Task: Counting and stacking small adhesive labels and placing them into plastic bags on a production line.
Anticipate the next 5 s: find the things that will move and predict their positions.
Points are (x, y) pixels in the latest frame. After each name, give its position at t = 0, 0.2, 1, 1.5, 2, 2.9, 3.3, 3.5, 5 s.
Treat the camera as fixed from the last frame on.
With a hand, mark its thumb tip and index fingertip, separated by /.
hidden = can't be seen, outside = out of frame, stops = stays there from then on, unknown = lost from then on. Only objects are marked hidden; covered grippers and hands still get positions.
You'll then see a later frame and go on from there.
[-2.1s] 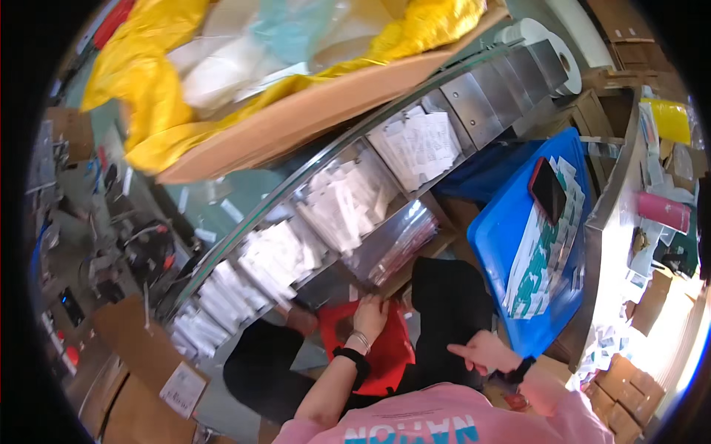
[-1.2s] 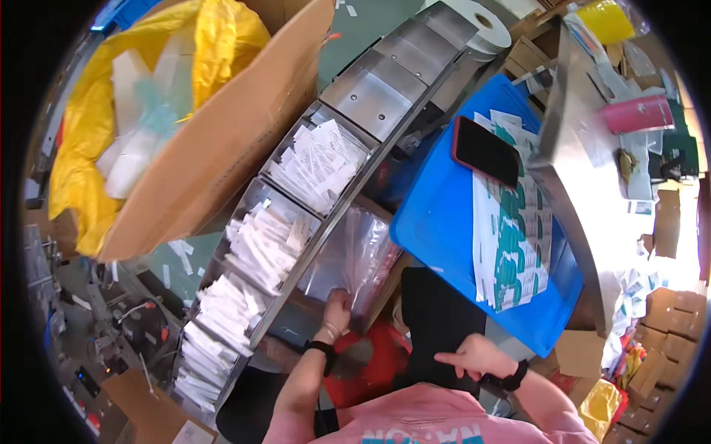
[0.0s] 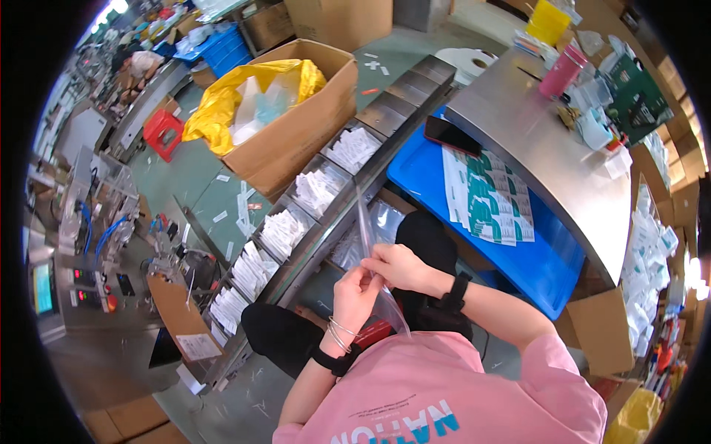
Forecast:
clear plastic zip bag: (374, 261) (375, 268) (372, 265) (391, 255) (405, 275) (377, 259) (373, 264) (383, 239) (370, 228)
left hand: (379, 276)/(375, 271) (369, 275)/(374, 278) (373, 286)/(365, 284) (373, 305)/(364, 291) (360, 287)/(356, 284) (361, 293)/(357, 282) (341, 290)/(337, 291) (356, 263)/(353, 253) (361, 262)/(364, 251)
right hand: (364, 262)/(377, 270) (364, 264)/(376, 277) (387, 285)/(385, 283) (406, 252)/(408, 239) (411, 273)/(422, 237) (404, 241)/(404, 229) (408, 289)/(380, 255) (400, 288)/(380, 268) (351, 159)/(362, 140)

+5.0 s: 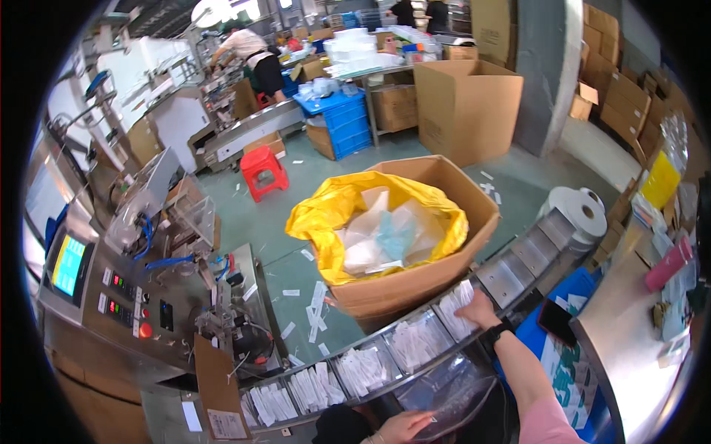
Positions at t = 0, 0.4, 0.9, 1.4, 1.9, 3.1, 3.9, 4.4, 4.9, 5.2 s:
clear plastic zip bag: (450, 397) (448, 391) (448, 391) (448, 391) (448, 391) (438, 400) (447, 399) (442, 412) (443, 410) (448, 411)
stack of white labels: (458, 307) (491, 307) (546, 365) (543, 375) (544, 377) (492, 434) (450, 434) (444, 409) (450, 407) (454, 400)
left hand: (430, 427)/(436, 417) (416, 359)/(426, 359) (545, 376)/(538, 350) (542, 402)/(543, 349) (542, 402)/(548, 356) (399, 410)/(391, 409) (431, 439)/(438, 431) outside outside outside/(467, 439)
right hand: (453, 314)/(469, 294) (494, 308)/(494, 294) (540, 387)/(544, 355) (532, 404)/(543, 369) (532, 400)/(542, 369) (500, 436)/(480, 421) (450, 425)/(443, 422) (436, 418)/(446, 394) (444, 408)/(445, 403) (442, 406)/(464, 389)

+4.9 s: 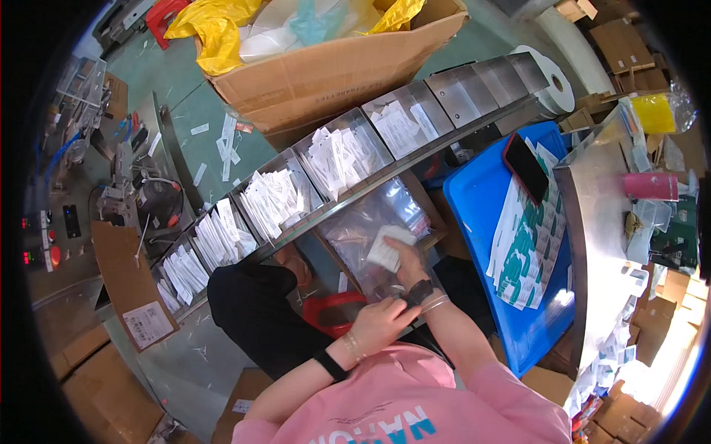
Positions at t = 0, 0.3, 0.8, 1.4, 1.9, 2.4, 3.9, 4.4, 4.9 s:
clear plastic zip bag: (383, 253) (390, 256) (402, 263) (395, 264) (392, 250) (395, 248) (391, 245) (382, 259) (383, 237)
stack of white labels: (389, 248) (392, 239) (376, 241) (400, 240) (382, 234) hidden hidden hidden hidden
stack of white labels: (339, 160) (339, 160) (339, 160) (339, 160) (339, 160) (339, 160) (338, 157) (334, 166) (371, 152)
left hand: (401, 321)/(418, 310) (404, 313)/(417, 298) (432, 325)/(454, 310) (397, 335)/(404, 323) (414, 297)/(406, 293) (396, 274)/(392, 271) (392, 268)/(392, 264) (365, 249)/(359, 239) (303, 159)/(299, 155)
right hand: (382, 249)/(382, 241) (379, 245)/(403, 225) (369, 254)/(383, 227) (385, 248)/(405, 230) (372, 240)/(395, 227) (372, 248)/(385, 231) (324, 182)/(359, 136) (328, 183)/(360, 143) (368, 162)/(366, 135)

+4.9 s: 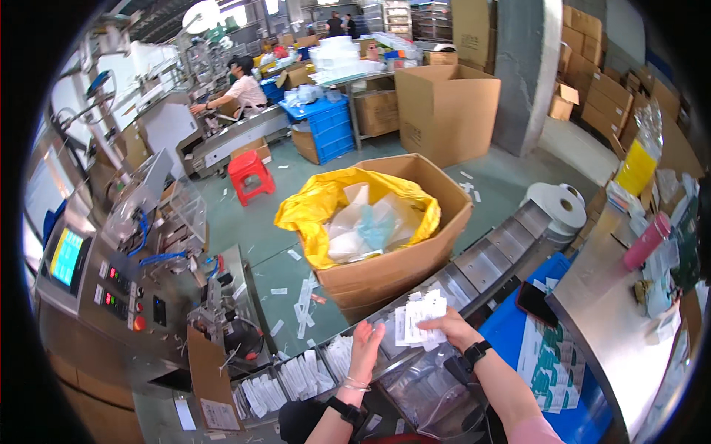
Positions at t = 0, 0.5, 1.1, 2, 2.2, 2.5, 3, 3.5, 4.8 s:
stack of white labels: (421, 320) (522, 334) (541, 346) (538, 349) (543, 348) (540, 346) (497, 417) (484, 439) hidden
left hand: (375, 325)/(371, 323) (514, 350)/(505, 321) (538, 341)/(536, 329) (536, 339)/(533, 334) (533, 329)/(536, 327) (529, 332)/(533, 329) (491, 399)/(494, 396) (474, 415)/(488, 415) (430, 435)/(435, 420)
right hand: (419, 326)/(418, 307) (505, 359)/(516, 324) (514, 379)/(542, 336) (510, 380)/(540, 333) (511, 377)/(543, 332) (511, 371)/(537, 332) (478, 440)/(498, 396) outside/(489, 417) (410, 405)/(426, 392)

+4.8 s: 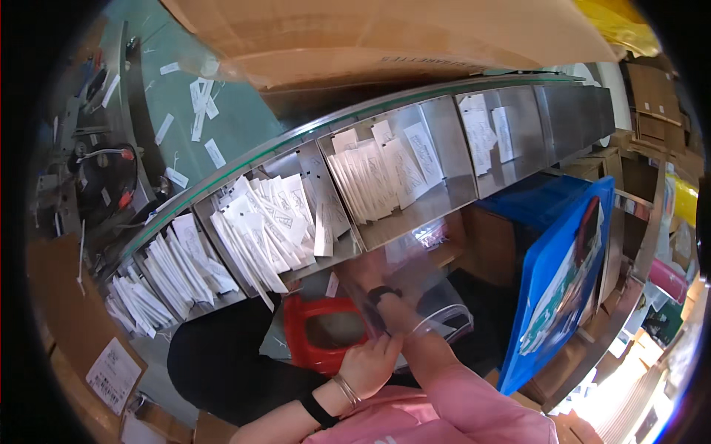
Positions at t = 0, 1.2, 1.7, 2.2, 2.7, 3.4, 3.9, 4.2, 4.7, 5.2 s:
clear plastic zip bag: (409, 286) (383, 283) (388, 274) (381, 297) (389, 253) stops
stack of white labels: (270, 228) (270, 228) (291, 208) (276, 201) (320, 216) (563, 294) (557, 296) (552, 296) (554, 301) (552, 304)
left hand: (388, 356)/(398, 336) (405, 339)/(391, 334) (395, 320)/(402, 303) (370, 329)/(375, 311) (363, 341)/(348, 343) (557, 285)/(552, 252) (570, 286)/(566, 265) (562, 280)/(559, 262) (573, 290)/(571, 274) (566, 287)/(566, 279)
right hand: (342, 259)/(363, 240) (309, 229)/(327, 191) (277, 214)/(350, 165) (245, 221)/(300, 165) (319, 229)/(331, 158) (534, 319)/(571, 265) (519, 315)/(561, 273) (519, 319)/(559, 274) (515, 311)/(554, 277) (514, 320)/(556, 275)

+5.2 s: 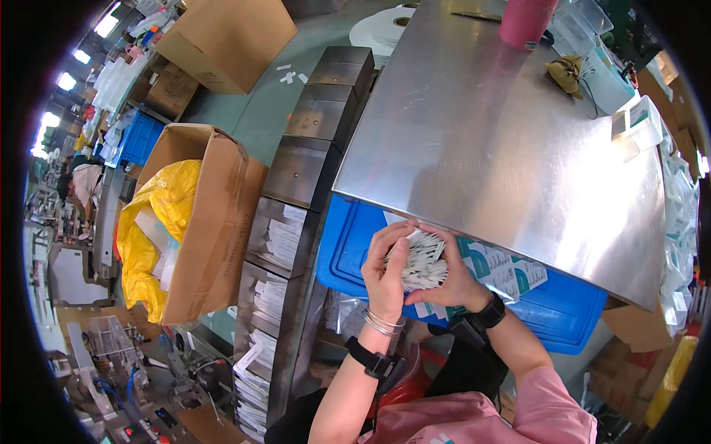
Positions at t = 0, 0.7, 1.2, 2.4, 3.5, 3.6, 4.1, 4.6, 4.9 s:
clear plastic zip bag: (345, 316) (345, 316) (345, 316) (345, 316) (363, 328) (355, 329) (363, 328) (366, 330) (384, 314)
stack of white labels: (421, 261) (421, 257) (366, 328) (358, 361) (370, 306) (364, 311) hidden hidden hidden
left hand: (404, 241)/(407, 230) (416, 250)/(411, 225) (290, 315)/(344, 289) (359, 389)/(339, 355) (367, 372)/(367, 373) (361, 366)/(362, 374) (360, 359)/(364, 359) (360, 367)/(364, 362) (373, 334)/(369, 319)
right hand: (407, 304)/(423, 226) (407, 292)/(422, 228) (361, 347)/(356, 293) (359, 366)/(349, 339) (368, 318)/(373, 280) (373, 323)/(370, 285) (274, 349)/(269, 338) (261, 333)/(274, 319) (247, 384)/(258, 360)

